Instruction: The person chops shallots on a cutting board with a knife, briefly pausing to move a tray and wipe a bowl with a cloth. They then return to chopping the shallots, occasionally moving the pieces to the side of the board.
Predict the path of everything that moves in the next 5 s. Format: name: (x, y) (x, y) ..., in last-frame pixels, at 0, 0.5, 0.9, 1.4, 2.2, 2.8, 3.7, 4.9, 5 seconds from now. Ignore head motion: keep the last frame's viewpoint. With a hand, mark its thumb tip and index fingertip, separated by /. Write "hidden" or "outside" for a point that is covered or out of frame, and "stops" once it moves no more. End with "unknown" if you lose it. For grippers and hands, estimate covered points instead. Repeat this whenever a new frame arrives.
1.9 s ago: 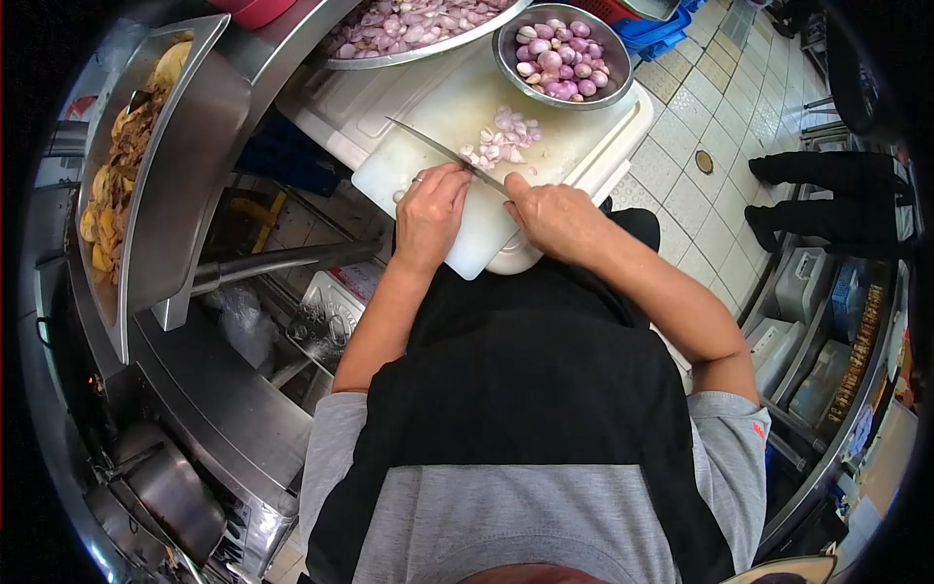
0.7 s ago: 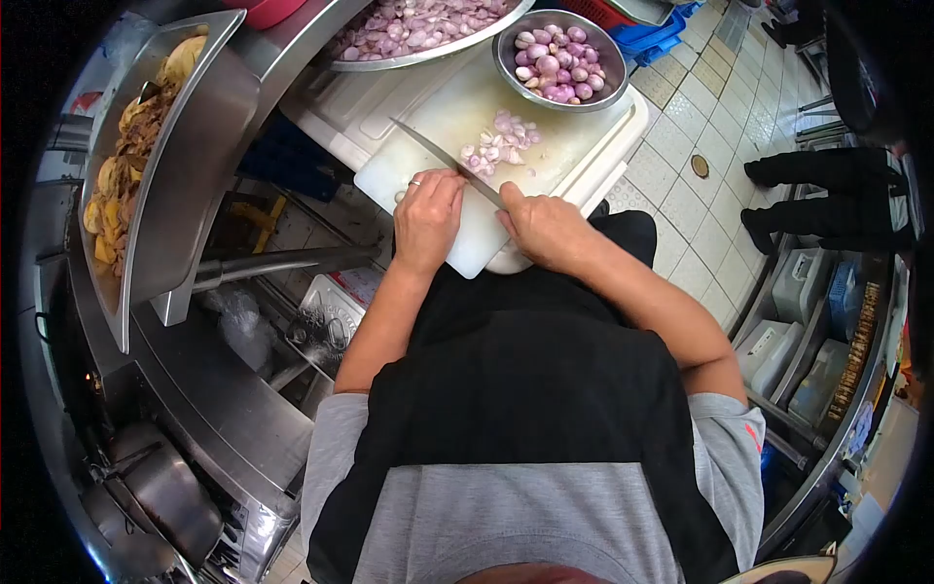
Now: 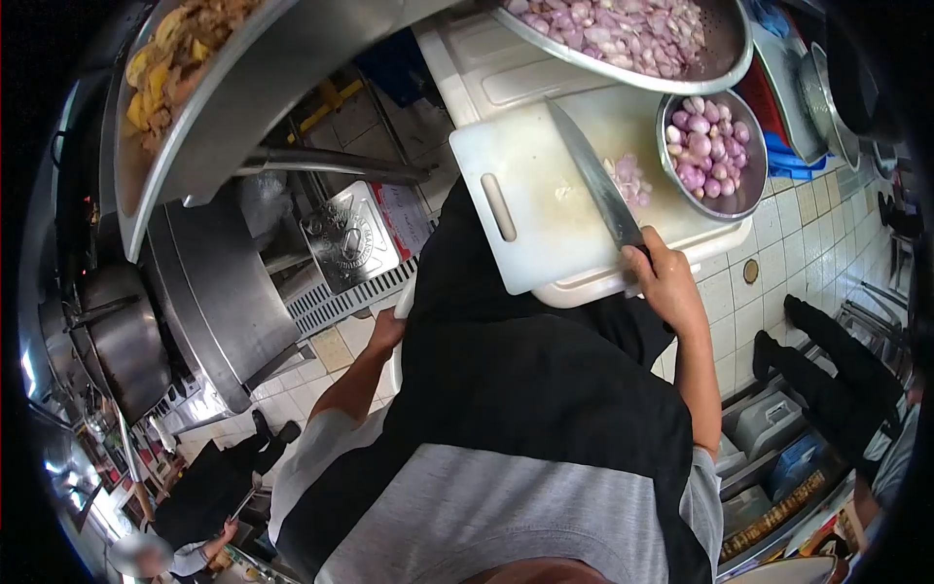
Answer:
chef's knife with black handle: (603, 190) (610, 186) (623, 194) (627, 222) (621, 207) (615, 198) (608, 189) (600, 176) (600, 182)
single peeled shallot: hidden hidden hidden hidden (713, 160) (594, 187) (598, 200) stops
left hand: (406, 321)/(409, 312) (402, 269)/(405, 262) (384, 211)/(381, 200) (696, 166)/(698, 167) (711, 169)/(719, 158) (582, 181)/(587, 168) (589, 203)/(597, 196) stops
right hand: (625, 253)/(641, 251) (635, 245)/(647, 240) (639, 248)/(651, 238) (625, 270)/(642, 260) (626, 261)/(643, 254) (623, 269)/(641, 264) (616, 255)/(636, 253) (605, 252)/(620, 251) (608, 254)/(623, 252)

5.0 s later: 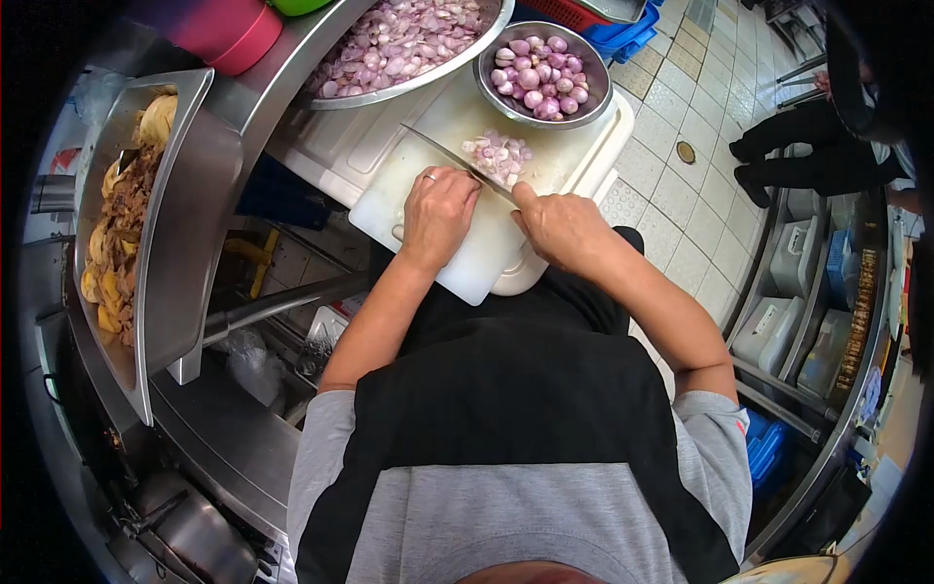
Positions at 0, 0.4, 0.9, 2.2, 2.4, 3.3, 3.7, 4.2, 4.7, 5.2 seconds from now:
chef's knife with black handle: (470, 168) (473, 173) (464, 169) (448, 175) (458, 183) (456, 182) (450, 173) (470, 196) stops
flat metal tray: (616, 10) (616, 10) (616, 10) (616, 10) (616, 10) (616, 10) (616, 10) (616, 10) outside (700, 0)
left hand: (476, 191)/(474, 185) (473, 193)/(472, 188) (453, 187)/(454, 181) (456, 198)/(457, 192) (455, 201)/(456, 193) (454, 202)/(455, 195) (451, 146)/(453, 134) outside outside outside
right hand: (518, 216)/(530, 206) (517, 224)/(533, 211) (508, 219)/(522, 208) (505, 222)/(513, 213) (508, 230)/(521, 217) (503, 229)/(517, 214) (498, 216)/(501, 194) (666, 28)/(666, 30) (632, 6)/(628, 6) (731, 96)/(727, 85)

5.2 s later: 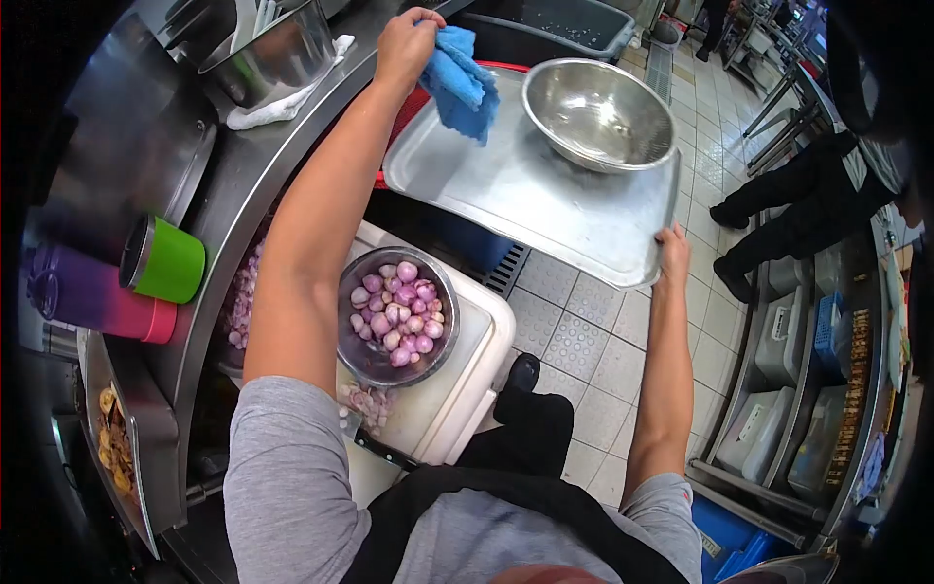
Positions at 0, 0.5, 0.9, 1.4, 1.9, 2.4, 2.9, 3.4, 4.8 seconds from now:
flat metal tray: (533, 178) (656, 287) (627, 268) (554, 208) (531, 244) stops
blue cloth: (461, 82) (456, 124) (452, 158) (443, 153) (440, 169) (437, 185) (435, 189) (433, 195) (395, 135)
wide perforated steel bowl: (598, 115) (737, 245) (699, 230) (576, 127) (547, 109) (676, 98) outside outside (569, 120)
steel colander bowl: outside outside outside outside outside outside outside outside (453, 33)
red plastic basket: (413, 109) (413, 109) (445, 109) (470, 100) (436, 101) (457, 128) (465, 135) (479, 152) (479, 152)
left hand: (430, 27)/(442, 22) (528, 176)/(492, 153) (507, 177)/(513, 170) (503, 183)/(511, 173) (457, 178)/(466, 165) (499, 215)/(503, 206) (497, 216)/(504, 206) (443, 174)/(448, 164) (381, 43)/(371, 16)
right hand: (658, 233)/(654, 216) (756, 378)/(761, 355) (715, 355)/(719, 338) (583, 217)/(583, 207) (535, 149)/(536, 143) (679, 121)/(695, 108) outside outside (619, 182)/(623, 165)

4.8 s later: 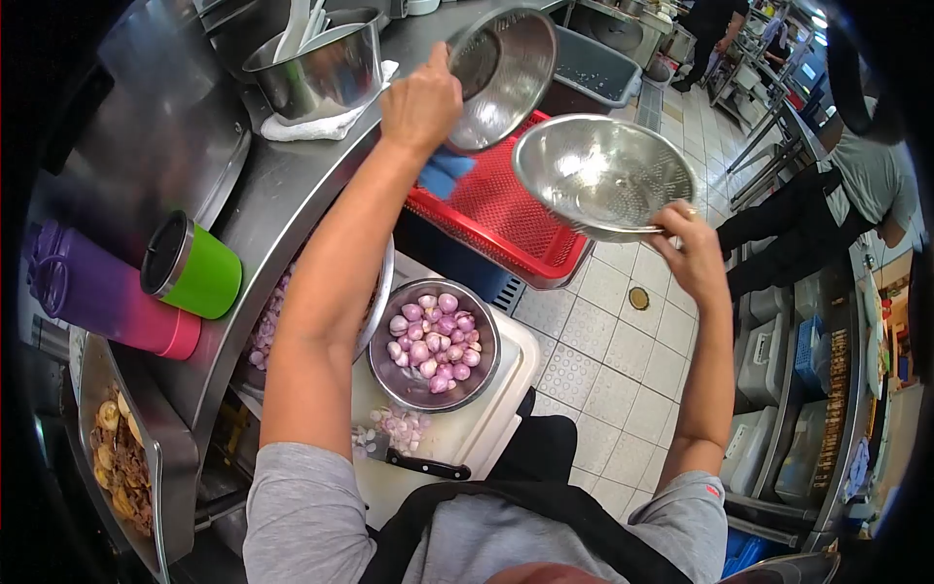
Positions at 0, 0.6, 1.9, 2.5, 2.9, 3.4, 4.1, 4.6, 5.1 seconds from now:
chef's knife with black handle: (391, 454) (391, 454) (358, 445) (421, 465) (486, 496) (428, 490) (428, 486) (387, 472) (402, 495)
large steel bowl of sliced shallots: (267, 324) (267, 324) (267, 324) (267, 324) (267, 324) (267, 324) (311, 273) (305, 285) (305, 285)
blue cloth: (444, 171) hidden hidden hidden hidden (237, 242) stops
wide perforated steel bowl: (604, 175) (519, 181) stops
steel colander bowl: (496, 76) (522, 171) stops
left hand: (450, 80)/(440, 50) (495, 123)/(462, 111) (340, 474)/(336, 460) (400, 476)/(394, 437) (356, 451)/(359, 432) (274, 381)/(314, 370) (280, 314)/(291, 306) (299, 366)/(307, 348) (376, 344)/(370, 331)
right hand: (648, 234)/(653, 221) (552, 236)/(552, 204) (421, 476)/(407, 461) (486, 502)/(479, 486) (536, 534)/(536, 516) (486, 525)/(478, 502) (489, 516)/(477, 492) (451, 503)/(429, 488) (454, 525)/(441, 502)

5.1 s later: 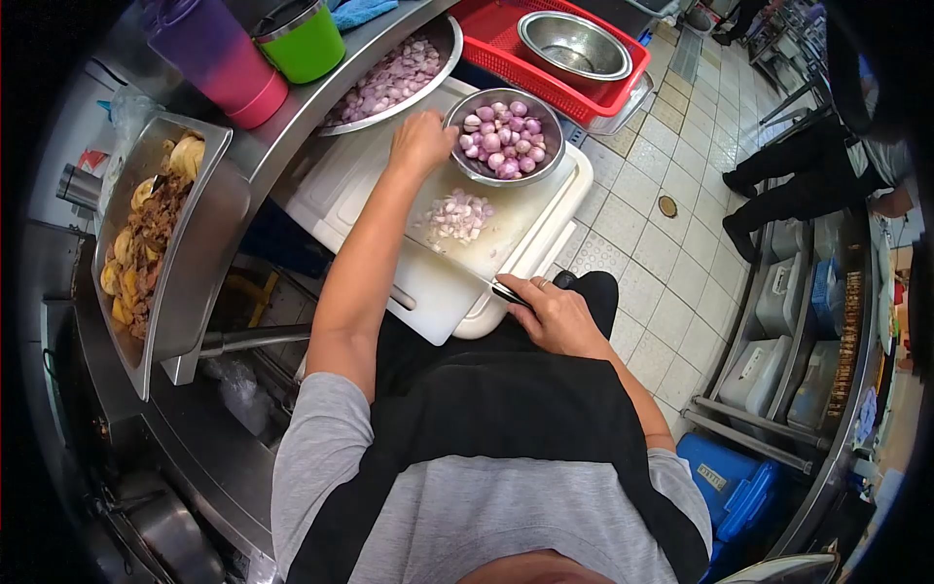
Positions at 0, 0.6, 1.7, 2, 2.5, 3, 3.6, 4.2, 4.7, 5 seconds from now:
chef's knife with black handle: (464, 267) (474, 238) (477, 180) stops
small steel bowl for whole shallots: (505, 137) (336, 197) (346, 178) (337, 189) (342, 188) (334, 193) (328, 185) (336, 176) (396, 128) (523, 53)
heap of whole peeled shallots: (502, 139) (337, 197) (349, 184) (345, 196) (350, 191) (357, 207) (376, 220) (375, 207) stops
left hand: (454, 129)/(446, 123) (299, 220)/(303, 215) (291, 196)/(306, 180) (292, 197)/(306, 181) (296, 192)/(308, 177) (316, 188)/(300, 183) (330, 186)/(306, 184) (333, 189)/(319, 180) (356, 200)/(336, 187) (366, 201)/(345, 187)
right hand: (515, 310)/(504, 278) (535, 277)/(524, 245) (379, 180)/(379, 144) (368, 209)/(373, 152) (380, 217)/(392, 153) (384, 221)/(378, 164) (392, 197)/(376, 148) (394, 187)/(395, 139) (433, 155)/(444, 127) (536, 85)/(538, 76)

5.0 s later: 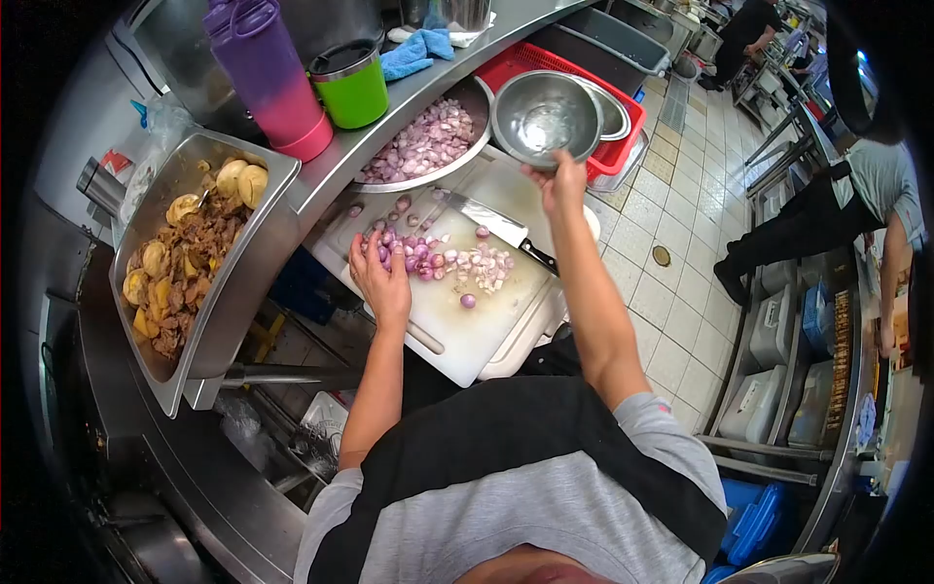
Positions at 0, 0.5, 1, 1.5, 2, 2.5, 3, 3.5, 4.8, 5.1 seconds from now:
chef's knife with black handle: (501, 228) (501, 228) (506, 233) (521, 247) (539, 249) (551, 258) (500, 312) (539, 255) (494, 263) (498, 266)
small steel bowl for whole shallots: (546, 120) (594, 117) (594, 117) (594, 117) (594, 117) (594, 117) (594, 117) (594, 117) hidden hidden
pile of chopped shallot pieces: (483, 266) (483, 266) (483, 266) (483, 266) (483, 266) (483, 266) (483, 266) (517, 226) stops
heap of whole peeled shallots: (412, 251) (388, 248) (388, 242) (402, 226) stops
single peeled shallot: hidden hidden hidden hidden hidden hidden (405, 227) (482, 272) (490, 274) (490, 275)
left hand: (398, 249)/(378, 234) (466, 300)/(465, 275) (437, 277)/(446, 254) (400, 229)/(401, 214) (444, 248)/(452, 240) (465, 239)/(475, 227) (408, 238)/(410, 217) (480, 281)/(483, 268) stops
right hand: (553, 148)/(553, 139) (539, 254)/(537, 227) (547, 274)/(537, 238) (562, 293)/(554, 264) (573, 297)/(572, 276) (585, 309)/(583, 282) (548, 344)/(535, 320) (575, 290)/(567, 267) (525, 308)/(538, 298) (529, 308)/(541, 299)

